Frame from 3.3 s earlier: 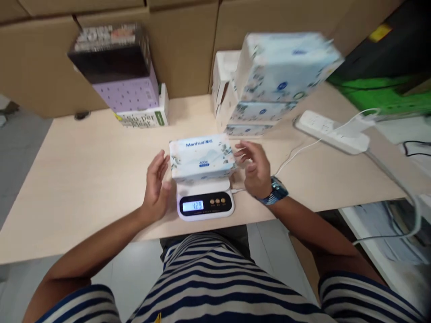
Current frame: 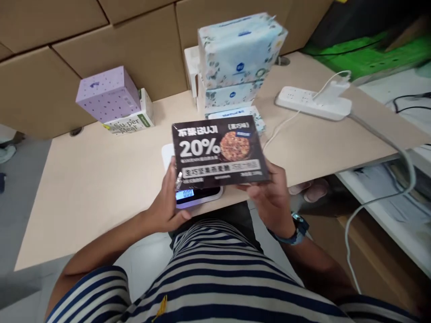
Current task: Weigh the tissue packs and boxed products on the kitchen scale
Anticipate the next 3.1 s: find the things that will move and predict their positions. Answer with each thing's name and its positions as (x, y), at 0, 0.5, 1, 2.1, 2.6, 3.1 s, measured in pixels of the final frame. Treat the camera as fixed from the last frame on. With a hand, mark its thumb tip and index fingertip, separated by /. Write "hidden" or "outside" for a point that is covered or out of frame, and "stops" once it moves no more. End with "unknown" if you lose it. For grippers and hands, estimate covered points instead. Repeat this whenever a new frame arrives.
black BUJI oat crisp box: (219, 151) (184, 155) (185, 150) stops
left hand: (192, 221)/(177, 169) (170, 210)/(161, 169) (128, 166)/(140, 148) unknown
right hand: (248, 186)/(255, 156) (209, 174)/(208, 155) (236, 147)/(239, 128) (221, 109)/(221, 113) (232, 111)/(230, 113) (225, 138)/(220, 129)

